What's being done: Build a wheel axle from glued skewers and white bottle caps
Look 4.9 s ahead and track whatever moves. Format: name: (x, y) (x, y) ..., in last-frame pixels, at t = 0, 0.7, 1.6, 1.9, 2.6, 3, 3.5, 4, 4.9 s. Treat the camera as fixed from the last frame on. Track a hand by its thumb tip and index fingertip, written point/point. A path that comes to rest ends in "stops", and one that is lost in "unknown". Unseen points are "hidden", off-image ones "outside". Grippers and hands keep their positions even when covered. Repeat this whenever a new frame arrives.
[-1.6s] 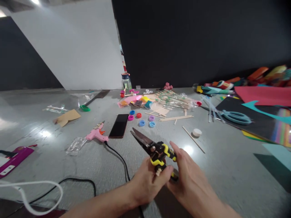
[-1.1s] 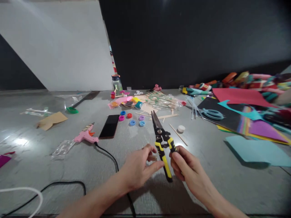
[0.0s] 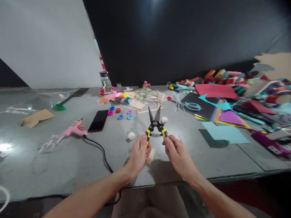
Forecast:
yellow and black snips: (156, 126) (169, 114) (172, 107) (168, 113) (161, 124) (156, 130) (157, 136) (154, 138) (154, 138)
bundle of short wooden skewers: (151, 156) (151, 156) (144, 131) (141, 132) (139, 129) stops
left hand: (152, 136)/(152, 149) (151, 138)/(153, 136) (146, 135)/(145, 136) (145, 133)/(145, 134) (140, 130)/(137, 130) (140, 129)/(141, 131) (140, 129)/(142, 128) (143, 132)/(143, 131) (142, 131)/(141, 132)
right hand: (161, 139)/(164, 149) (176, 129)/(167, 124) (177, 123)/(172, 117) (175, 128)/(168, 126) (169, 140)/(162, 129) (163, 145)/(156, 134) (163, 148)/(160, 131) (161, 149)/(156, 131) (161, 149)/(156, 132)

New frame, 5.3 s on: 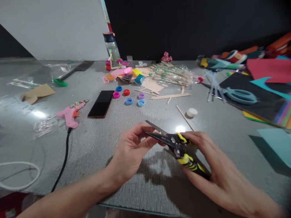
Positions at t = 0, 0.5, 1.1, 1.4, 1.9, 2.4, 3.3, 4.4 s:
yellow and black snips: (176, 144) (179, 144) (178, 144) (177, 143) (189, 140) (186, 137) (184, 148) (188, 150)
bundle of short wooden skewers: (157, 132) (161, 132) (162, 133) (160, 133) (159, 134) (159, 143) (160, 138) (160, 138)
left hand: (163, 136)/(159, 136) (164, 138)/(164, 138) (160, 139)/(164, 145) (160, 138)/(163, 146) (162, 137)/(164, 143) (164, 140)/(169, 141) (163, 144)/(168, 153) (162, 141)/(164, 139)
right hand: (186, 166)/(182, 138) (191, 164)/(182, 139) (189, 160)/(183, 140) (188, 162)/(179, 137) (191, 154)/(186, 138) (186, 151)/(187, 134) (195, 161)/(187, 147) (188, 165)/(187, 145)

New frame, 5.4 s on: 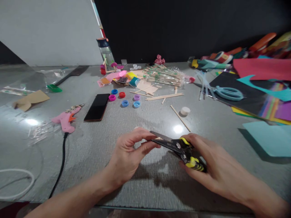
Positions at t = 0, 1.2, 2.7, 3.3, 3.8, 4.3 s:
yellow and black snips: (181, 148) (172, 149) (174, 156) stops
bundle of short wooden skewers: (156, 139) (150, 139) (160, 149) (126, 136) outside outside
left hand: (159, 142)/(163, 141) (154, 136)/(149, 136) (156, 142)/(150, 156) (112, 125)/(113, 136) outside outside
right hand: (185, 161)/(180, 145) (172, 160)/(178, 144) (166, 155)/(175, 165) (151, 148)/(158, 153) (68, 133)/(77, 127) unknown

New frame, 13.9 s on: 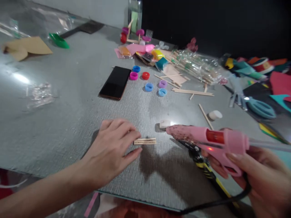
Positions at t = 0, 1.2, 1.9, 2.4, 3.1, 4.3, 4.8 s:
bundle of short wooden skewers: (145, 141) (142, 139) (142, 139) (142, 139) (144, 139) (159, 155) (159, 155)
pink hot glue gun: (215, 142) (213, 134) (73, 90) (72, 85) (74, 84) stops
white bottle cap: (215, 115) (215, 115) (215, 115) (215, 115) (215, 115) (217, 114) (200, 129)
left hand: (139, 145)/(139, 139) (146, 147)/(143, 133) outside (59, 173)/(61, 167) (138, 145)/(135, 144) (160, 124)/(159, 121) (163, 127)/(161, 122)
right hand: (222, 150)/(210, 146) (229, 147)/(214, 149) (67, 101)/(73, 89) (71, 91)/(79, 82) (154, 140)/(157, 144) (216, 114)/(209, 108) (205, 128)/(197, 125)

